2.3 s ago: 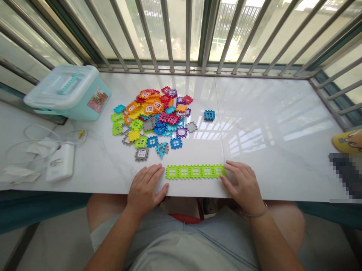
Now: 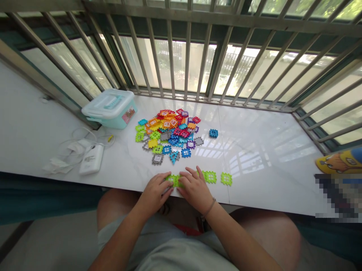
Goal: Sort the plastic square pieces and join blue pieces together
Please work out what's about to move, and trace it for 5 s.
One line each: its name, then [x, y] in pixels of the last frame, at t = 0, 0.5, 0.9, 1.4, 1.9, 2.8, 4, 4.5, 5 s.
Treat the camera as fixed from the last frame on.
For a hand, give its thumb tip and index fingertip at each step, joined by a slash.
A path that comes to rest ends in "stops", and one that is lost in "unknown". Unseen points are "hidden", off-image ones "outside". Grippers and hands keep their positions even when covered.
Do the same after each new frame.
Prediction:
lime green square piece: [226, 179] [226, 179] [226, 179] [226, 179] [226, 179] [227, 179] [186, 178] stops
lime green square piece: [170, 180] [170, 184] [166, 184] [181, 181] [182, 179] [185, 179] stops
left hand: [171, 188]/[173, 185] [168, 188]/[171, 184] [166, 190]/[167, 178] [181, 187]/[182, 176] [184, 185]/[186, 175] [185, 185]/[187, 177] [179, 185]/[179, 179] stops
right hand: [179, 188]/[178, 182] [180, 188]/[181, 185] [181, 186]/[180, 181] [209, 185]/[209, 182] [206, 186]/[206, 183] [222, 183]/[227, 174] [183, 184]/[184, 173] [182, 184]/[184, 173] [184, 186]/[184, 171]

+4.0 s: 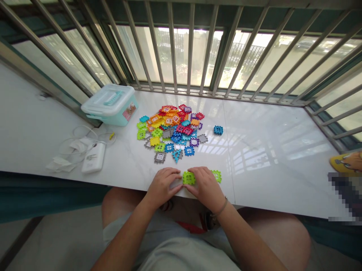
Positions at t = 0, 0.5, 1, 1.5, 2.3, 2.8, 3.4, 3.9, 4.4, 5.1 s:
lime green square piece: [189, 178] [189, 177] [189, 177] [190, 177] [201, 170] [238, 139] [233, 130] stops
lime green square piece: [189, 179] [189, 179] [189, 179] [189, 179] [201, 171] [238, 140] [232, 131] hidden hidden hidden
lime green square piece: [189, 181] [189, 181] [189, 180] [189, 180] [201, 173] [238, 141] [232, 133] hidden hidden hidden
lime green square piece: [216, 176] [216, 176] [216, 176] [216, 176] [216, 176] [216, 176] [216, 176] [216, 176] [216, 177] [224, 183]
left hand: [182, 185]/[182, 179] [181, 183]/[182, 179] [181, 183]/[183, 179] [181, 183]/[182, 179] [181, 183]/[182, 179] [180, 181]/[181, 180] [179, 180]/[181, 179] [179, 180]/[181, 180] [184, 181]/[186, 177] [199, 189]/[204, 179]
right hand: [186, 184]/[188, 172] [185, 184]/[187, 172] [188, 186]/[187, 171] [189, 184]/[187, 170] [200, 176]/[199, 165] [234, 142]/[239, 135] [231, 135]/[231, 126] [232, 134]/[232, 126] [214, 185]/[211, 173] [222, 186]/[226, 184]

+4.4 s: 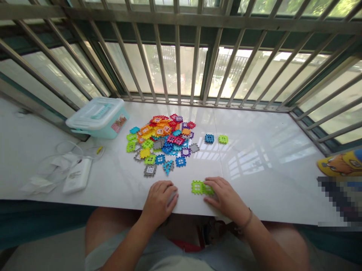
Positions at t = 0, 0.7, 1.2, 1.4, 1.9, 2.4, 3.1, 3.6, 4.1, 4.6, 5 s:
lime green square piece: [197, 187] [196, 189] [198, 192] [198, 192] [199, 192] [205, 189] [224, 153] [224, 149] [224, 149] hidden hidden
lime green square piece: [208, 188] [216, 194] [200, 191] [199, 190] [199, 190] [205, 187] [224, 151] stops
left hand: [175, 195]/[178, 190] [191, 203]/[196, 192] [190, 204]/[195, 192] [190, 204]/[195, 195] [190, 203]/[195, 194] [190, 203]/[194, 195] stops
right hand: [207, 197]/[203, 184] [214, 198]/[219, 195] [198, 198]/[200, 193] [197, 198]/[196, 191] [200, 197]/[197, 186] [206, 192]/[206, 182] [223, 155]/[229, 147] [224, 152]/[230, 149] [225, 152]/[230, 150] [219, 152]/[230, 145] [218, 150]/[230, 143]

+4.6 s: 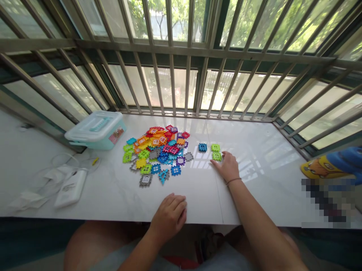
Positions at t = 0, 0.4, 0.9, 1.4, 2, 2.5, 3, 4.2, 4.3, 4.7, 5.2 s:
blue square piece: [156, 169] [156, 169] [156, 169] [156, 169] [156, 169] [156, 169] [156, 168] [156, 161] [154, 165] hidden hidden
left hand: [183, 210]/[189, 206] [183, 210]/[189, 206] [184, 211]/[188, 207] [184, 212]/[188, 208] [184, 212]/[187, 210] [166, 180]/[169, 178] [150, 171]/[156, 169] [156, 162]/[157, 161] [156, 165]/[156, 164] [165, 182]/[164, 173] [160, 178]/[162, 174]
right hand: [213, 160]/[222, 153] [211, 158]/[222, 151] [215, 169]/[226, 161] [216, 189]/[219, 183] [217, 190]/[220, 184] [217, 190]/[220, 183] [210, 182]/[213, 175] [186, 174]/[188, 168] stops

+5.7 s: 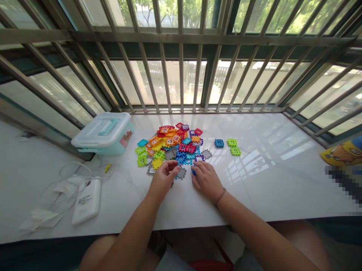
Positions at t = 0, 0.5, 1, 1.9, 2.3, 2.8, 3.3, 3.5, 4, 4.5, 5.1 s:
light blue triangle piece: [174, 169] [174, 171] [180, 173] [210, 160] [216, 161] [218, 158] [220, 154] stops
light blue triangle piece: hidden hidden hidden [188, 167] [188, 167] [188, 167] [188, 167] [188, 167] [187, 168] [191, 166] [197, 165]
left hand: [179, 166]/[177, 163] [178, 168]/[175, 165] [185, 170]/[177, 163] [191, 179]/[191, 174] [187, 179]/[191, 173] [186, 177]/[189, 174] [186, 175]/[187, 171] [186, 175]/[187, 172] [185, 174]/[187, 170] [190, 177]/[192, 176] [190, 177]/[191, 171]
right hand: [194, 176]/[190, 168] [191, 173]/[190, 170] [192, 174]/[190, 173] [210, 161]/[210, 160] [222, 156]/[222, 152] [218, 162]/[217, 158] [217, 160]/[220, 154] [217, 161]/[219, 155] [217, 160]/[220, 154] [197, 171]/[196, 169] [202, 169]/[202, 167]

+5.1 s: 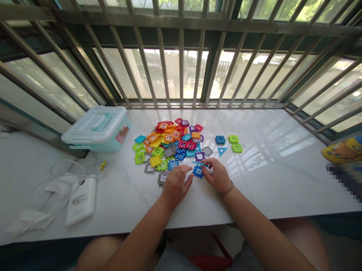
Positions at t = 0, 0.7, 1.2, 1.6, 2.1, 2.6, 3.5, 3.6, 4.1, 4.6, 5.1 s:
light blue triangle piece: [199, 163] [201, 168] [193, 166] [193, 165] [193, 164] [193, 164] [193, 167] [193, 167] [194, 168] [191, 168] [214, 152]
left hand: [191, 175]/[192, 169] [196, 178]/[197, 164] [194, 174]/[188, 163] [195, 175]/[189, 164] [192, 173]/[191, 168] [190, 174]/[190, 175] [189, 172]/[190, 167] [190, 173]/[190, 167] [189, 172]/[189, 169] [187, 170]/[187, 168] [187, 171]/[187, 163]
right hand: [203, 166]/[203, 164] [198, 170]/[196, 166] [203, 167]/[202, 165] [200, 174]/[191, 170] [213, 158]/[211, 158] [196, 171]/[198, 166] [194, 177]/[198, 174] [194, 176]/[198, 174] [194, 177]/[196, 171] [192, 181]/[194, 168] [211, 158]/[219, 153]

